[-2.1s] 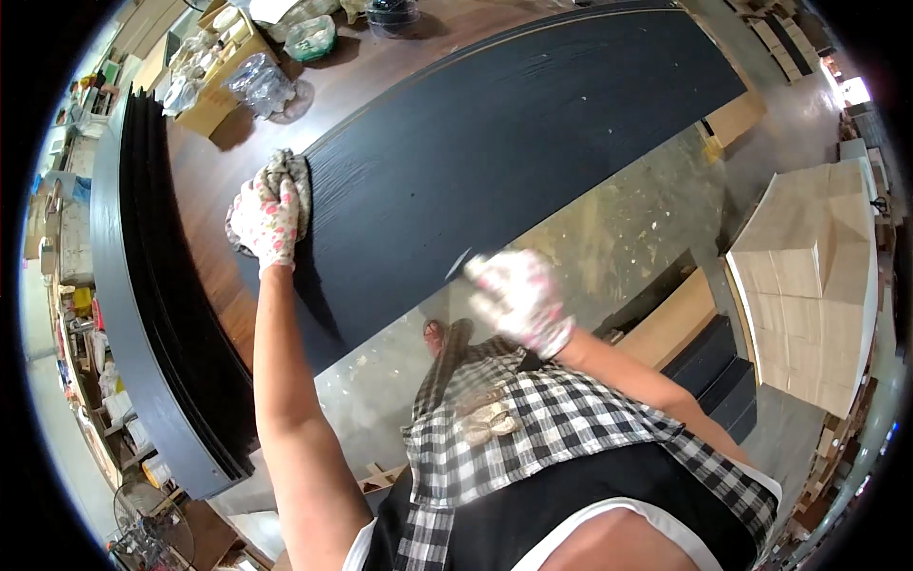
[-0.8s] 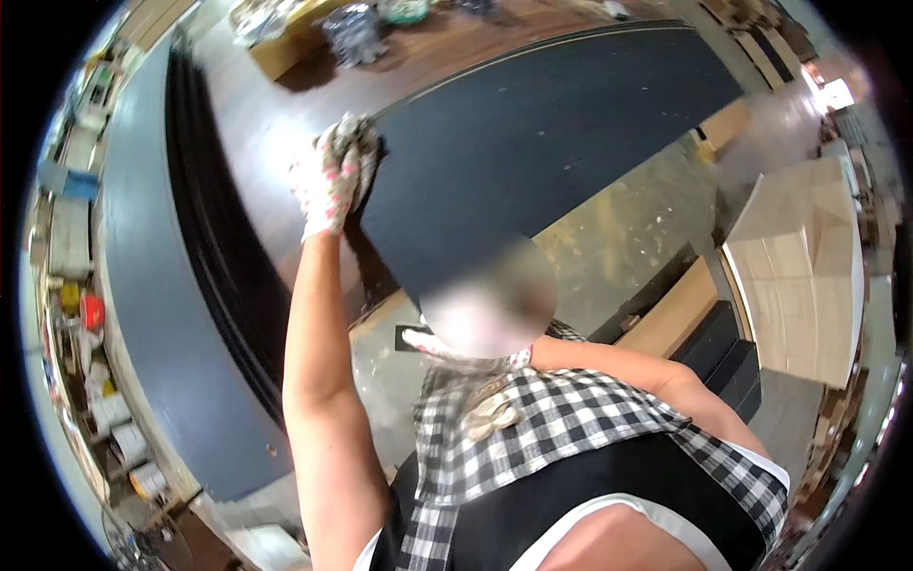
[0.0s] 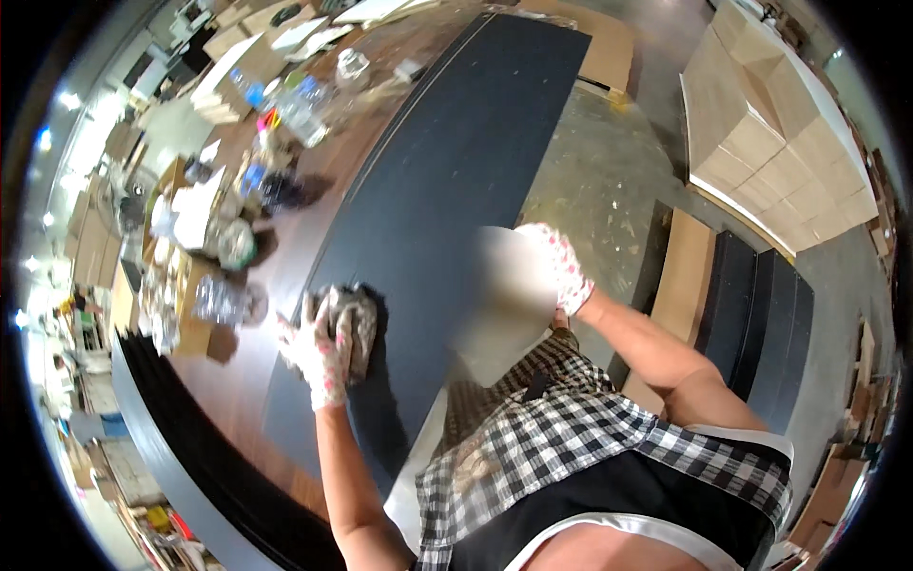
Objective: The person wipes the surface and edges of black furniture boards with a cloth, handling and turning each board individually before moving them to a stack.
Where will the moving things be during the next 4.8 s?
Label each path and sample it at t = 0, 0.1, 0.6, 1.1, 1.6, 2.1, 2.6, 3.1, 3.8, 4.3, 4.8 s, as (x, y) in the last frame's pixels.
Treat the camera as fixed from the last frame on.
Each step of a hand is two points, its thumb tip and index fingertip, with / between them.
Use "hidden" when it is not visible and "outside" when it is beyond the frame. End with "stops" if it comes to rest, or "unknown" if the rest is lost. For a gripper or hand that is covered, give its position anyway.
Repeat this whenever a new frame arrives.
crumpled grey cloth: (340, 331) (337, 318) (418, 224) (544, 80) (474, 267) (386, 560) outside (330, 484) (347, 486) stops
small dark sanding block: (505, 226) (528, 186) (596, 59) (664, 209) (562, 92) (297, 363) (349, 552) (254, 467) (253, 482) (308, 289) (280, 433)
left hand: (338, 317)/(321, 296) (338, 306)/(320, 285) (433, 226)/(406, 189) (575, 84)/(566, 61) (523, 266)/(505, 225) (401, 554)/(376, 545) outside (358, 475)/(302, 474) (378, 480)/(320, 476) (387, 482)/(325, 473) (376, 479)/(318, 477)
right hand: (505, 269)/(495, 241) (533, 201)/(526, 174) (592, 57)/(596, 55) (666, 212)/(665, 203) (571, 100)/(561, 84) (314, 351)/(286, 352) (362, 545)/(357, 541) (261, 464)/(249, 463) (266, 480)/(251, 478) (329, 290)/(302, 281) (293, 434)/(272, 426)

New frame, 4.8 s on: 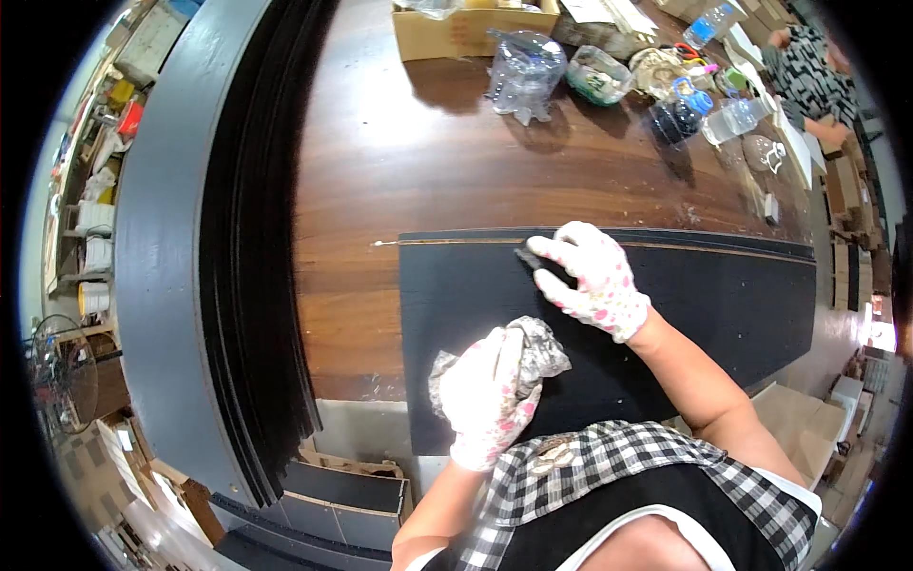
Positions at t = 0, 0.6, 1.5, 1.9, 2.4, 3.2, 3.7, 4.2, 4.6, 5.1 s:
crumpled grey cloth: (511, 363) (512, 362) (522, 350) (640, 343) (726, 317) (727, 326) (729, 329) (730, 333) (723, 331) (731, 332)
small dark sanding block: (531, 257) (609, 256) (685, 237) (725, 246) (781, 251) (770, 262) (824, 264) (813, 268) (793, 272) (768, 281)
left hand: (529, 378)/(518, 330) (533, 381)/(519, 333) (536, 370)/(533, 320) (643, 363)/(656, 310) (723, 332)/(732, 287) (722, 335)/(731, 296) (725, 337)/(731, 298) (726, 337)/(734, 299) (716, 340)/(730, 300) (725, 351)/(747, 309)
right hand: (542, 276)/(539, 245) (621, 272)/(612, 244) (687, 248)/(686, 238) (731, 259)/(727, 245) (783, 259)/(782, 253) (772, 272)/(769, 270) (825, 267)/(823, 262) (814, 272)/(815, 268) (794, 279)/(793, 276) (768, 285)/(770, 280)

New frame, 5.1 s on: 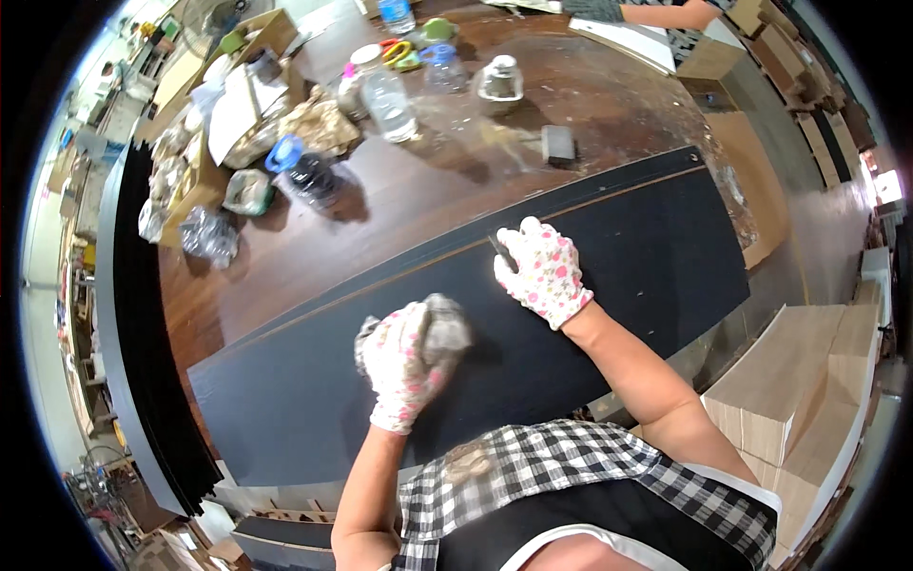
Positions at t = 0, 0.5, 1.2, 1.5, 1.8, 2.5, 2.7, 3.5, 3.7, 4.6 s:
crumpled grey cloth: (421, 337) (278, 421) (222, 362) (179, 357) (279, 332) (647, 164) (687, 153) (554, 365) (443, 435) (420, 465)
small dark sanding block: (504, 250) (503, 267) (501, 293) (553, 300) (630, 321) (728, 272) (724, 275) (648, 220) (497, 198) (462, 229)
long black furniture board: (492, 335) (492, 335) (492, 335) (492, 335) (492, 335) (492, 335) (492, 335) (492, 335) (492, 335) (470, 305)
left hand: (446, 353)/(427, 309) (279, 418)/(259, 399) (234, 338)/(228, 335) (162, 341)/(177, 335) (291, 319)/(286, 294) (663, 170)/(658, 141) (700, 157)/(700, 135) (574, 397)/(590, 355) (469, 454)/(468, 416) (439, 477)/(463, 451)
right hand: (501, 256)/(509, 247) (262, 364)/(265, 349) (505, 296)/(504, 277) (559, 308)/(562, 288) (629, 326)/(640, 309) (731, 283)/(737, 265) (725, 285)/(734, 266) (654, 235)/(659, 194) (511, 212)/(509, 169) (478, 249)/(461, 197)

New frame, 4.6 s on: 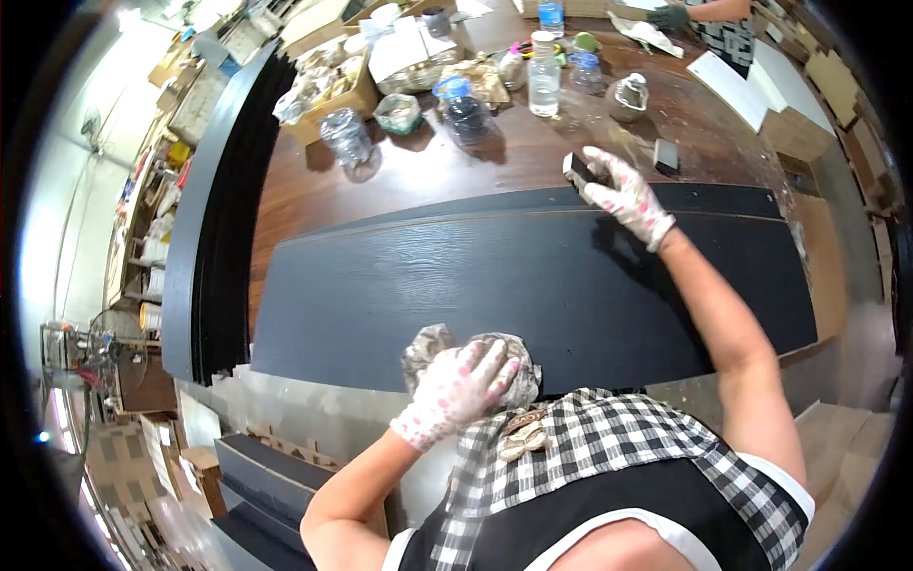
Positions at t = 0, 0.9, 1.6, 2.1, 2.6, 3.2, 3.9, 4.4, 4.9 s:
crumpled grey cloth: (471, 365) (387, 135) (203, 257) (212, 321) (225, 373) (243, 503) (218, 496) (185, 408) (149, 352)
small dark sanding block: (579, 173) (675, 45) (710, 43) (651, 313) (666, 322) (512, 235) (235, 220) (413, 150) (506, 145)
long black furniture board: (539, 297) (511, 188) (514, 199) (552, 242) (555, 267) (381, 246) (207, 266) (215, 255) (192, 203)
left hand: (481, 388)/(518, 363) (424, 149)/(420, 98) (208, 245)/(212, 237) (223, 320)/(218, 314) (238, 378)/(219, 370) (245, 502)/(237, 493) (226, 495)/(221, 491) (190, 398)/(191, 395) (151, 333)/(152, 328)
right hand: (588, 189)/(583, 152) (685, 64)/(687, 35) (715, 56)/(721, 25) (660, 314)/(642, 305) (682, 326)/(662, 299) (533, 237)/(502, 209) (232, 214)/(234, 215) (417, 145)/(410, 139) (512, 153)/(506, 123)

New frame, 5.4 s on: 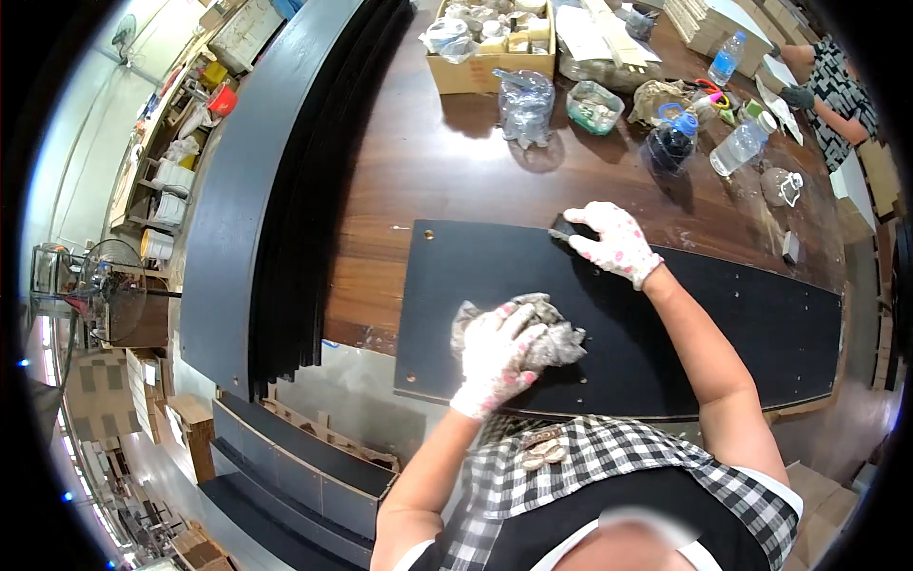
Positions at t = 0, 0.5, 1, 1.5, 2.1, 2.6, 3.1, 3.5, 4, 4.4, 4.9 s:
crumpled grey cloth: (522, 331) (547, 333) (545, 333) (567, 323) (696, 292) (716, 269) (712, 268) (715, 267) (711, 263) (735, 265) (826, 333)
small dark sanding block: (568, 230) (508, 220) (630, 227) (704, 237) (741, 251) (805, 271) (809, 275) (769, 254) (832, 298) (819, 411) (780, 458)
left hand: (529, 368)/(542, 328) (555, 372)/(568, 328) (548, 364)/(570, 321) (565, 345)/(592, 304) (698, 316)/(714, 277) (717, 289)/(724, 256) (710, 290)/(718, 254) (710, 283)/(722, 253) (714, 280)/(709, 246) (730, 275)/(744, 248) (825, 346)/(834, 339)
right hand: (573, 242)/(570, 216) (516, 228)/(515, 206) (628, 235)/(630, 226) (698, 240)/(702, 236) (743, 262)/(743, 253) (807, 276)/(804, 277) (811, 278)/(810, 277) (771, 265)/(766, 263) (834, 302)/(834, 291) (817, 419)/(821, 409) (778, 462)/(784, 455)

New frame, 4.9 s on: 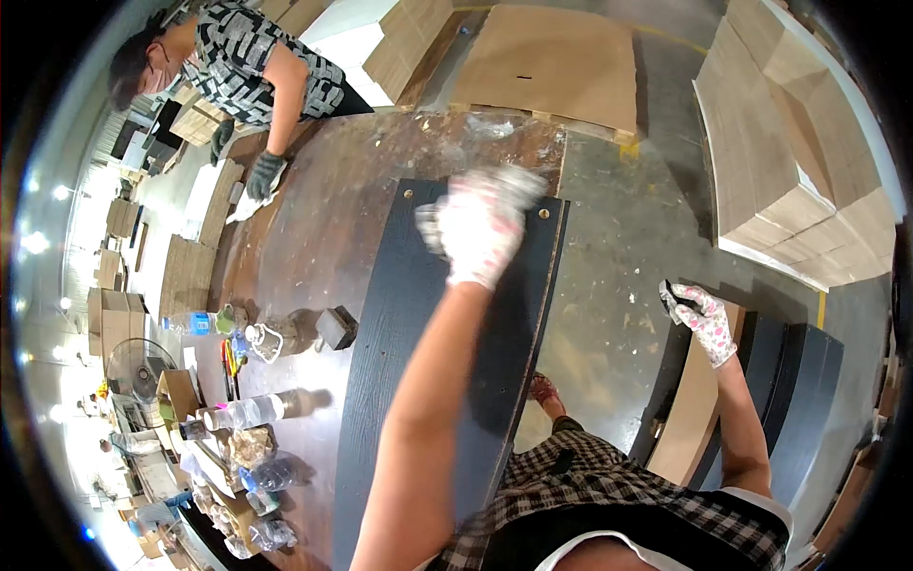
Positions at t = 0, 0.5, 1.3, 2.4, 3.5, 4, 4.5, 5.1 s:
crumpled grey cloth: (482, 207) (376, 313) (459, 233) (421, 565) outside outside outside outside
small dark sanding block: (672, 301) (568, 196) (528, 406) (478, 483) (432, 560) outside outside outside
left hand: (505, 207)/(498, 177) (395, 320)/(376, 298) (472, 244)/(464, 206) outside/(419, 559) outside outside outside outside
right hand: (676, 308)/(673, 289) (571, 205)/(565, 186) (544, 413)/(528, 393) (491, 494)/(490, 483) (454, 566)/(437, 564) outside outside outside

